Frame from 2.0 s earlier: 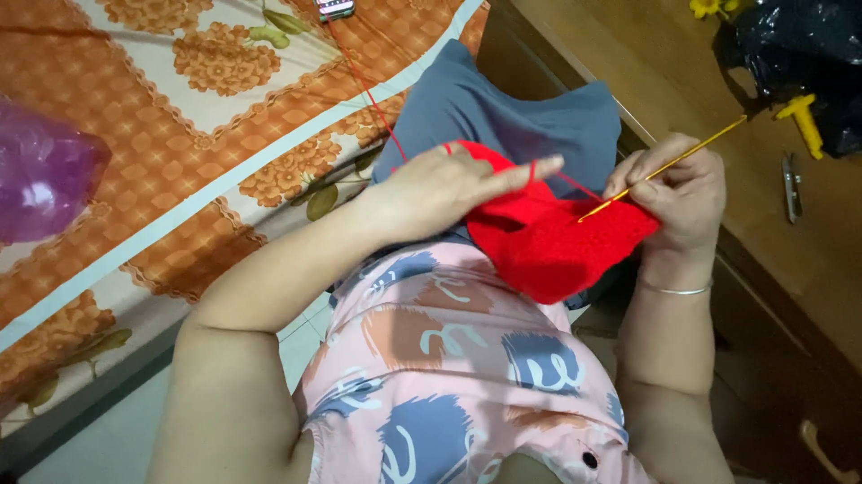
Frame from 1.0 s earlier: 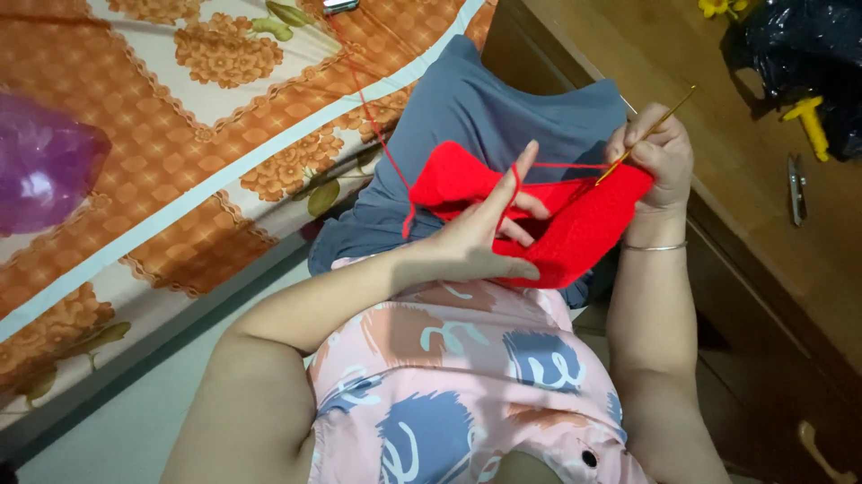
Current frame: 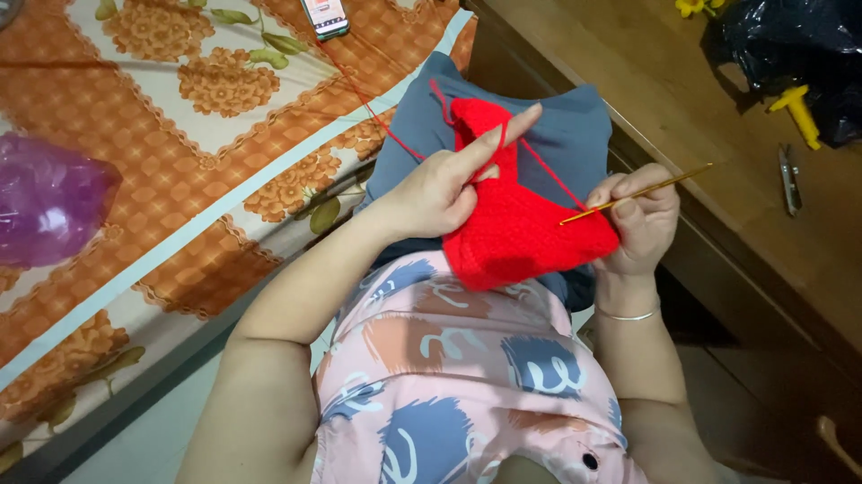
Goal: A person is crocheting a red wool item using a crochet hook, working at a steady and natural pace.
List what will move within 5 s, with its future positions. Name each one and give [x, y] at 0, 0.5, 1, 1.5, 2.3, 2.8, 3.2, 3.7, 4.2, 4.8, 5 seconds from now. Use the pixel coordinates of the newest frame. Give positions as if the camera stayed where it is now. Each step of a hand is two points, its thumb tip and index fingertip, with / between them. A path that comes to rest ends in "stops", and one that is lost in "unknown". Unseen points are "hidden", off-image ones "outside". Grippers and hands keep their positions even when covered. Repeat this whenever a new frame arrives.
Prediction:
red crocheted piece: [519, 222] [492, 206] [479, 201] [482, 209] [484, 209] [485, 199] [475, 193] [481, 191] [487, 191] stops
gold crochet hook: [637, 194] [616, 203] [572, 227] [609, 197] [582, 214] [578, 225] [567, 242] [569, 213] [572, 200] [599, 185] [599, 182]
left hand: [459, 187]/[509, 124] [456, 169]/[499, 141] [472, 223]/[471, 145] [326, 185]/[325, 157] [438, 225]/[459, 168] [495, 223]/[457, 225] [459, 239]/[435, 270] [508, 232]/[496, 159] [508, 231]/[505, 153] [513, 238]/[517, 154] [515, 240]/[518, 159]
right hand: [619, 204]/[621, 195] [585, 205]/[593, 202] [525, 235]/[538, 227] [569, 206]/[580, 200] [538, 225]/[547, 221] [523, 240]/[534, 233] [511, 255]/[522, 249] [530, 204]/[538, 203] [524, 212]/[531, 207] [553, 195]/[557, 192] [568, 192]/[569, 183]

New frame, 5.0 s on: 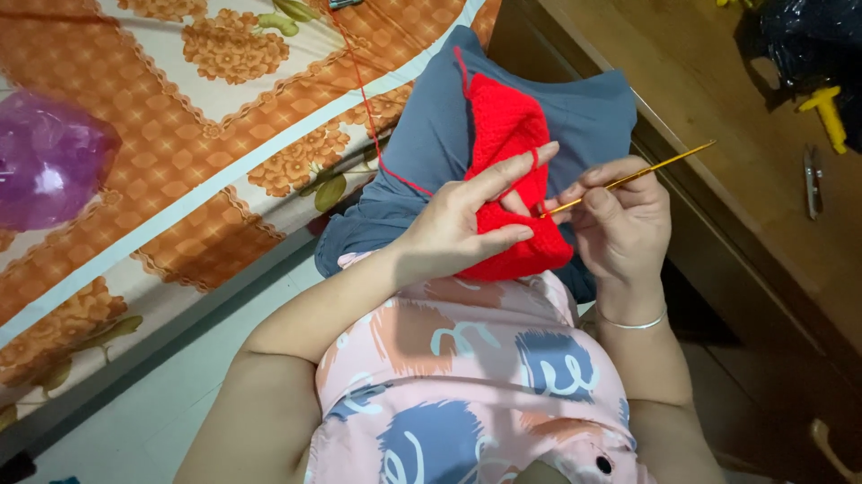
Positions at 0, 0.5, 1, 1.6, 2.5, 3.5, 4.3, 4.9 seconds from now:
red crocheted piece: [512, 181] [511, 182] [510, 183] [509, 184] [502, 206] [493, 186] stops
gold crochet hook: [628, 179] [629, 181] [638, 187] [645, 195] [625, 179] [620, 185] [634, 205] [587, 202]
left hand: [540, 236]/[551, 150] [537, 234]/[548, 154] [533, 235]/[544, 155] [532, 232]/[545, 153] [525, 208]/[577, 126] [523, 209]/[558, 139] [518, 210]/[553, 137] [523, 215]/[555, 128]
right hand: [594, 188]/[595, 179] [586, 192]/[587, 184] [583, 200]/[586, 191] [581, 201]/[586, 198] [596, 179]/[599, 177] [590, 186]/[591, 181] [571, 195]/[578, 195] [555, 199]/[559, 194]

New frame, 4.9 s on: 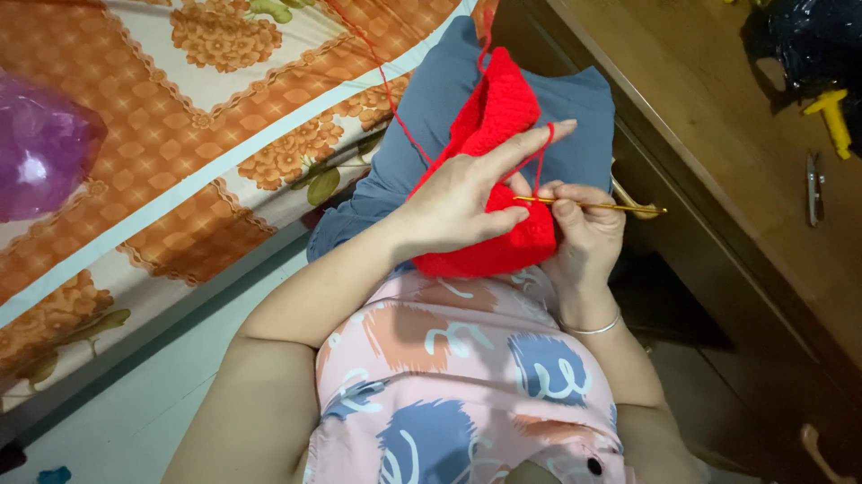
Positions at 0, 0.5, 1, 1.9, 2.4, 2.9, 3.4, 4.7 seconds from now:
gold crochet hook: [590, 204] [614, 194] [612, 188] [640, 198] [605, 253] [567, 257] [600, 283] [614, 226]
left hand: [524, 219]/[561, 129] [523, 222]/[557, 132] [523, 220]/[557, 129] [528, 223]/[559, 133] [525, 205]/[531, 109] [533, 209]/[523, 124] [524, 212]/[552, 124] [538, 221]/[562, 143]
right hand: [558, 201]/[562, 196] [575, 190]/[579, 186] [579, 188]/[580, 183] [585, 191]/[587, 190] [553, 208]/[556, 209] [528, 205]/[536, 215] [556, 242]/[566, 238] [582, 215]/[578, 202]

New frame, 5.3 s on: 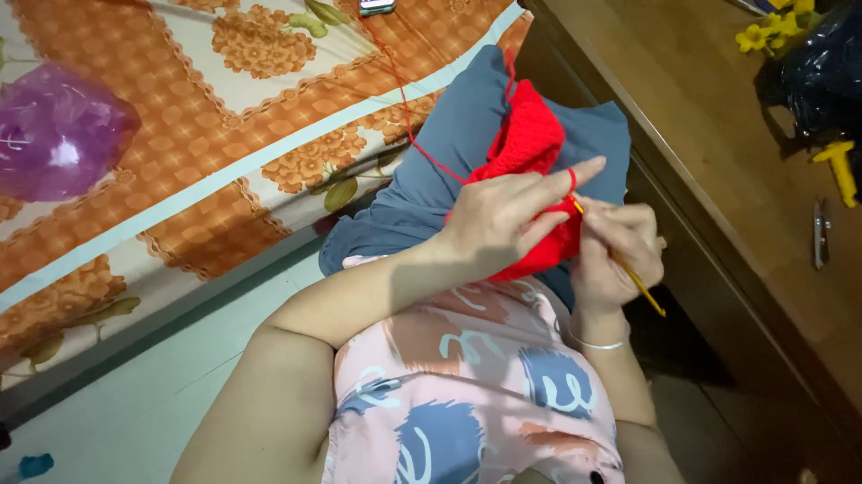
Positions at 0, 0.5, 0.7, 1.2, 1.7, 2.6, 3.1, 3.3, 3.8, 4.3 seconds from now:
red crocheted piece: [525, 168] [525, 166] [527, 169] [525, 197] [524, 198] [533, 203] [524, 203] stops
gold crochet hook: [617, 255] [594, 204] [594, 197] [604, 215] [613, 222] [615, 228] [624, 232] [625, 233] [651, 245] [682, 215]
left hand: [563, 212]/[593, 168] [561, 201]/[583, 183] [568, 204]/[575, 181] [565, 208]/[564, 141] [560, 205]/[565, 148] [546, 195]/[556, 157] [551, 194]/[551, 147] [567, 220]/[559, 136] [567, 227]/[581, 139] [551, 234]/[596, 175]
right hand: [581, 213]/[588, 218] [598, 197]/[607, 177] [595, 199]/[607, 180] [604, 210]/[621, 193] [592, 210]/[609, 197] [595, 206]/[605, 199] [601, 218]/[611, 211] [599, 219]/[607, 213] [617, 227]/[611, 218] [639, 211]/[623, 204]

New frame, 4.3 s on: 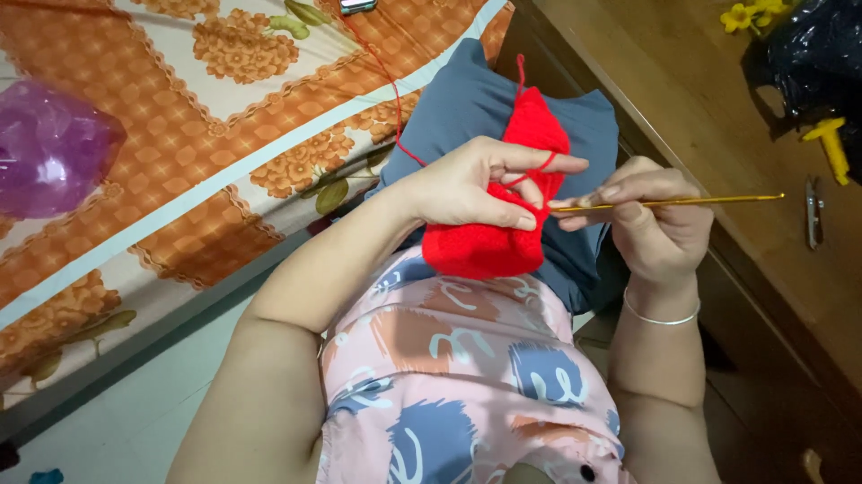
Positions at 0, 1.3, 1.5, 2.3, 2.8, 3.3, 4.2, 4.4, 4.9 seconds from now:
gold crochet hook: [667, 203] [628, 211] [625, 205] [653, 207] [643, 245] [643, 209] [648, 210] [653, 215] [641, 252]
left hand: [537, 228]/[579, 166] [564, 236]/[586, 166] [541, 221]/[567, 169] [538, 218]/[562, 165] [545, 214]/[565, 161] [534, 216]/[559, 159] [532, 220]/[561, 164] [534, 221]/[564, 163] [536, 213]/[558, 159]
right hand: [624, 200]/[608, 194] [613, 204]/[608, 193] [612, 201]/[609, 191] [623, 202]/[613, 186] [594, 222]/[584, 214] [631, 199]/[621, 198] [628, 203]/[617, 198] [624, 206]/[616, 199] [592, 224]/[583, 221]

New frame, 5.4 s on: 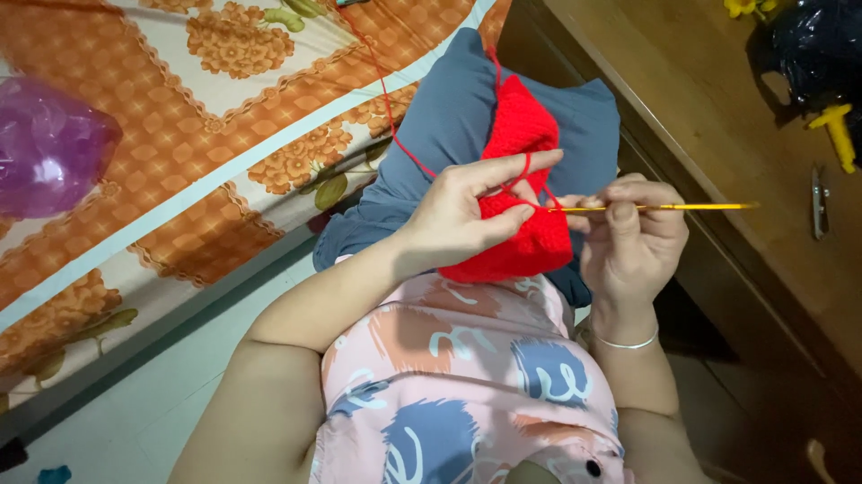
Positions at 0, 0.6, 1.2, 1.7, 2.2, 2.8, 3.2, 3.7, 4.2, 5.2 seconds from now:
gold crochet hook: [649, 207] [638, 199] [655, 197] [648, 242] [607, 263] [600, 276] [627, 266] [626, 222] [623, 255] [614, 216]
left hand: [530, 209]/[552, 153] [531, 211]/[556, 150] [532, 214]/[561, 159] [531, 208]/[557, 150] [541, 203]/[546, 134] [535, 199]/[558, 145] [530, 194]/[560, 150] [536, 202]/[564, 158] [539, 215]/[564, 164] [553, 200]/[553, 140]
right hand: [628, 197]/[619, 192] [625, 192]/[614, 182] [629, 194]/[620, 181] [592, 217]/[582, 215] [574, 225]/[563, 224] [565, 245]/[567, 247] [605, 244]/[591, 240] [614, 215]/[611, 203] [569, 228]/[579, 234] [599, 202]/[607, 196]

